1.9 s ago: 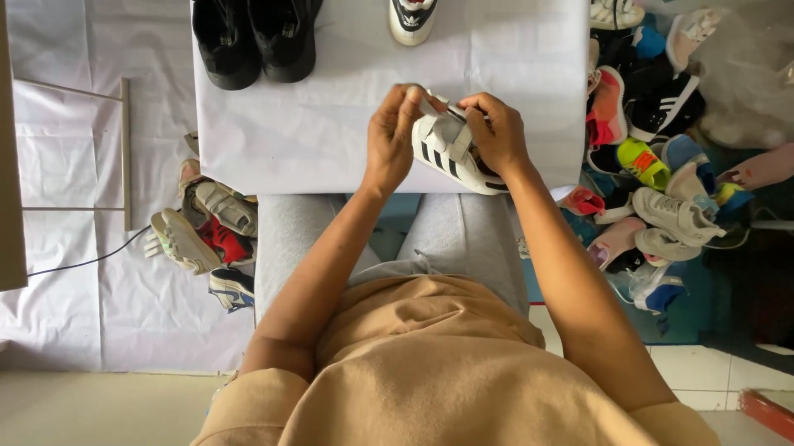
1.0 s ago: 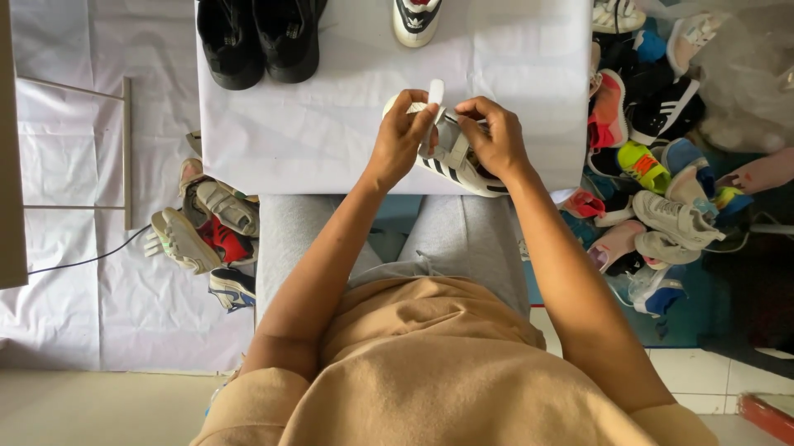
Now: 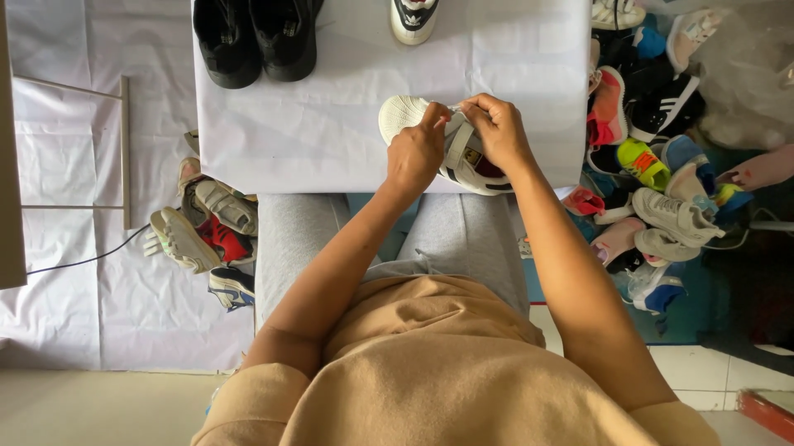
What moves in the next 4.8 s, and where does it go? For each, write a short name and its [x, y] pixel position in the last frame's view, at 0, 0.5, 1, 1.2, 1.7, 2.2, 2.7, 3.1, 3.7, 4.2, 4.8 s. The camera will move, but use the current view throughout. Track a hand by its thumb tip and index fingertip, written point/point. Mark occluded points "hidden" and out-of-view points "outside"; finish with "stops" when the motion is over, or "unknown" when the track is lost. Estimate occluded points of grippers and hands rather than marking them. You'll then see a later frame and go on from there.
left hand: [439, 126]/[444, 119] [451, 130]/[440, 123] [456, 126]/[442, 118] [456, 127]/[442, 117] [458, 128]/[439, 124] [458, 124]/[439, 122] [449, 131]/[442, 120] [452, 130]/[444, 118] [460, 125]/[449, 116] stops
right hand: [466, 108]/[457, 112] [464, 107]/[456, 113] [471, 102]/[459, 114] [471, 101]/[461, 116] [469, 103]/[458, 110] [469, 106]/[458, 106] [465, 109]/[457, 108] [465, 106]/[460, 108] [475, 110]/[469, 109] stops

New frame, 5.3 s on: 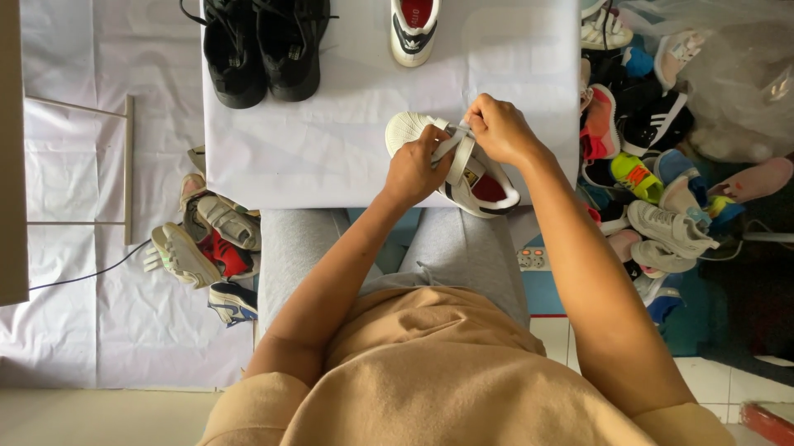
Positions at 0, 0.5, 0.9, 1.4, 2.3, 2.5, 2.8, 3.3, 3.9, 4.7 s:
right hand: [474, 119]/[474, 122] [464, 127]/[461, 133] [480, 114]/[476, 120] [472, 119]/[476, 135] [478, 113]/[478, 128] [479, 111]/[479, 127] [479, 112]/[478, 129] [474, 113]/[477, 130] [447, 146]/[470, 128] [464, 141]/[471, 116]

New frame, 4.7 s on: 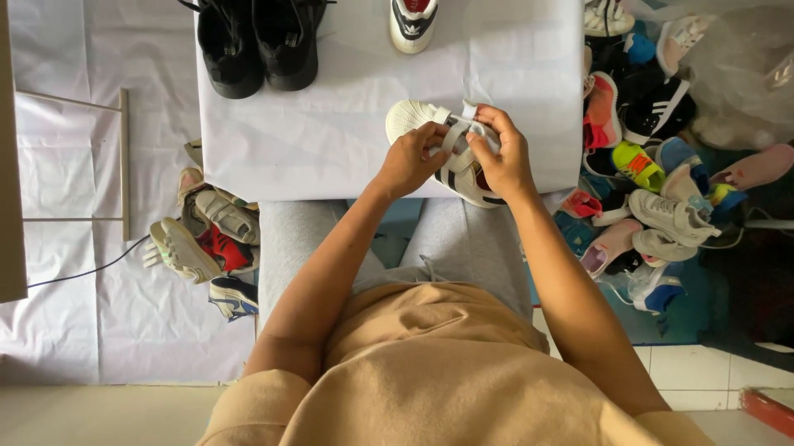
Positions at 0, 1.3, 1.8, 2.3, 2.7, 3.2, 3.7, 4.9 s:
left hand: [445, 156]/[449, 138] [450, 142]/[448, 143] [450, 141]/[447, 142] [447, 140]/[445, 139] [450, 141]/[446, 140] [446, 139]/[447, 141] [448, 144]/[445, 140] [449, 145]/[445, 140]
right hand: [468, 135]/[474, 109] [469, 111]/[471, 121] [467, 113]/[471, 118] [462, 112]/[466, 116] [461, 112]/[464, 115] [461, 113]/[463, 114] [474, 104]/[462, 102] [467, 112]/[465, 114]

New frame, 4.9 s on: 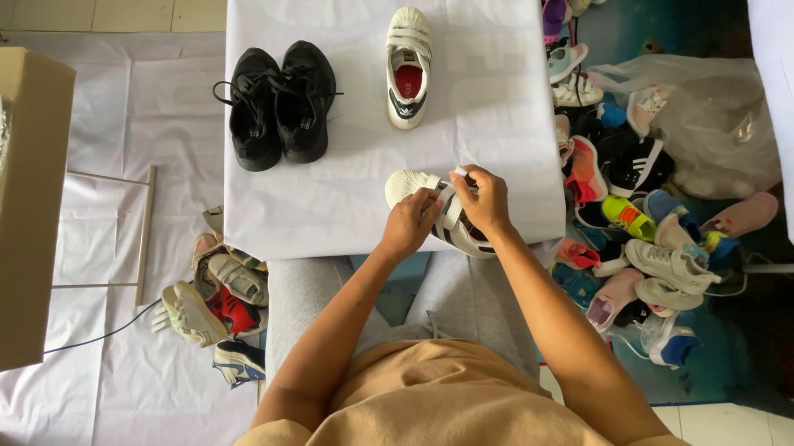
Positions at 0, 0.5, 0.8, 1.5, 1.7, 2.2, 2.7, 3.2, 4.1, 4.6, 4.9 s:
left hand: [440, 204]/[437, 201] [435, 204]/[437, 203] [436, 205]/[437, 204] [438, 206]/[437, 203] [438, 205]/[435, 202] [440, 204]/[435, 200] [446, 203]/[443, 185] [448, 202]/[451, 192] [445, 202]/[453, 188] stops

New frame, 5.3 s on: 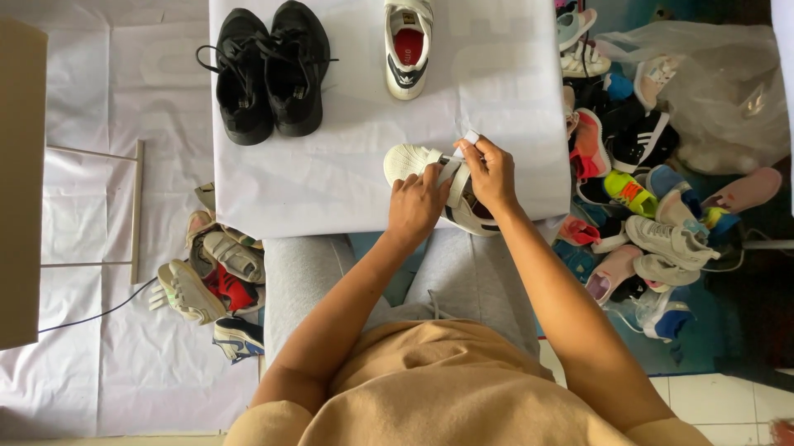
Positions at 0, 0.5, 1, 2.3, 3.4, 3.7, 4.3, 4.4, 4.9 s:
white velcro sneaker with black stripes: [450, 190] [452, 190] [452, 191] [449, 193] [438, 189] [429, 188] [429, 190] [432, 186] [442, 190]
left hand: [449, 183]/[437, 172] [450, 183]/[439, 170] [449, 182]/[439, 170] [447, 186]/[441, 182] [428, 187]/[424, 179] [419, 179]/[420, 175] [419, 184]/[417, 176] [422, 184]/[421, 174] [440, 184]/[434, 173]
right hand: [463, 144]/[456, 146] [466, 140]/[458, 141] [462, 152]/[461, 150] [454, 153]/[452, 154] [442, 158]/[443, 149] [444, 155]/[439, 153] [447, 144]/[443, 150] [449, 144]/[445, 148] [458, 146]/[456, 154]

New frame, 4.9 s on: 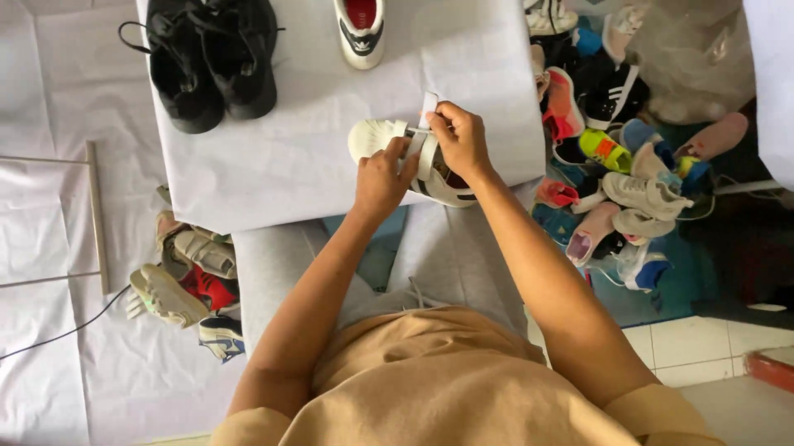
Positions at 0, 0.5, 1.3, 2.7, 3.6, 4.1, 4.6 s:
right hand: [430, 116]/[429, 124] [423, 109]/[425, 120] [418, 118]/[421, 120] [422, 116]/[430, 132] [415, 134]/[414, 127] [412, 139]/[411, 130] [412, 141]/[411, 134]

